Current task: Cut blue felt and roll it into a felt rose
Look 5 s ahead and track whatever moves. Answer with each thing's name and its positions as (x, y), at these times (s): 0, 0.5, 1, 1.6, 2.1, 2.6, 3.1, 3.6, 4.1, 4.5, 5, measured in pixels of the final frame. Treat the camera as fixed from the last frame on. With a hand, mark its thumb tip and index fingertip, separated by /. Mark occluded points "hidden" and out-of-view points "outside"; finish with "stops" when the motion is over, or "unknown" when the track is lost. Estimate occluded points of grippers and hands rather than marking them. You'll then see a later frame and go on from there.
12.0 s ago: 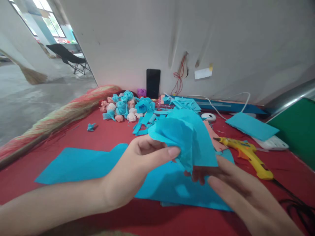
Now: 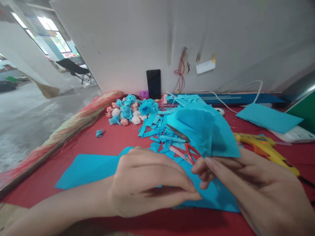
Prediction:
blue felt rose: (202, 132) (209, 122) (208, 122) (214, 152) (208, 154) (206, 140) (207, 113) (200, 115) (199, 122) (206, 113) (209, 117)
left hand: (196, 196)/(196, 197) (191, 165)/(192, 168) (191, 166)/(189, 171) (188, 172)/(187, 172) (186, 174)/(195, 175) (180, 168)/(200, 166) (182, 162)/(191, 165) (183, 153)/(171, 168) (178, 145)/(181, 157) (181, 162)/(180, 166) (191, 186)/(190, 190)
right hand: (206, 157)/(198, 168) (214, 144)/(201, 156) (210, 153)/(204, 164) (210, 145)/(197, 151) (206, 150)/(195, 154) (203, 149)/(191, 145) (203, 144)/(197, 137) (201, 144)/(195, 144) (199, 147)/(191, 150) (202, 140)/(198, 141) (206, 149)/(202, 146)

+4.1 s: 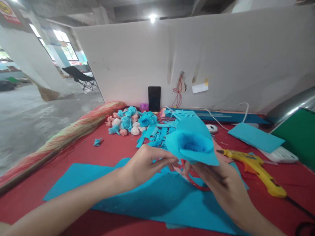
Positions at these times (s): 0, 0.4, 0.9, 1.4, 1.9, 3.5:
blue felt rose: (192, 142) (198, 134) (200, 138) (208, 142) (202, 134) (174, 159)
left hand: (175, 160)/(177, 172) (178, 176)/(176, 180) (184, 195)/(183, 198) (181, 166)/(183, 181) (171, 149)/(167, 167) (190, 188)/(186, 198)
right hand: (192, 163)/(185, 165) (195, 157)/(191, 158) (198, 165)/(194, 163) (197, 174)/(194, 178) (199, 158)/(192, 171) (187, 187)/(186, 202)

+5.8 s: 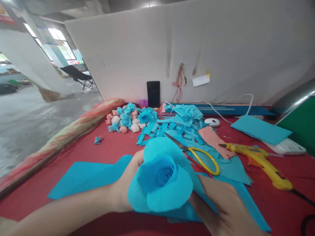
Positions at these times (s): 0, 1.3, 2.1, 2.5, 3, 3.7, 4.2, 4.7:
blue felt rose: (162, 177) (165, 168) (164, 164) (163, 162) (163, 161) (162, 163) (160, 161) (164, 162)
left hand: (184, 198)/(181, 167) (194, 189)/(181, 186) (190, 188)/(176, 190) (189, 187)/(176, 190) (181, 184)/(175, 189) (190, 182)/(179, 196) (184, 180)/(176, 193) (186, 179)/(181, 186)
right hand: (185, 192)/(170, 195) (184, 185)/(170, 176) (183, 190)/(172, 187) (185, 191)/(176, 187) (188, 186)/(177, 183) (189, 185)/(177, 175) (186, 189)/(177, 181) (184, 186)/(178, 189)

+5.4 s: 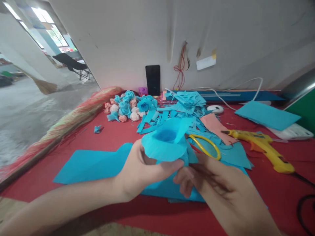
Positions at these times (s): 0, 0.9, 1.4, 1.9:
blue felt rose: (168, 141) (162, 128) (163, 132) (163, 127)
yellow hot glue gun: (261, 143) (261, 143) (260, 143) (257, 137)
left hand: (199, 166)/(173, 173) (175, 138)/(170, 139) (176, 139)/(167, 144) (175, 136)/(166, 145)
right hand: (187, 169)/(179, 178) (215, 140)/(211, 135) (260, 141)/(265, 150) (246, 153)/(246, 145)

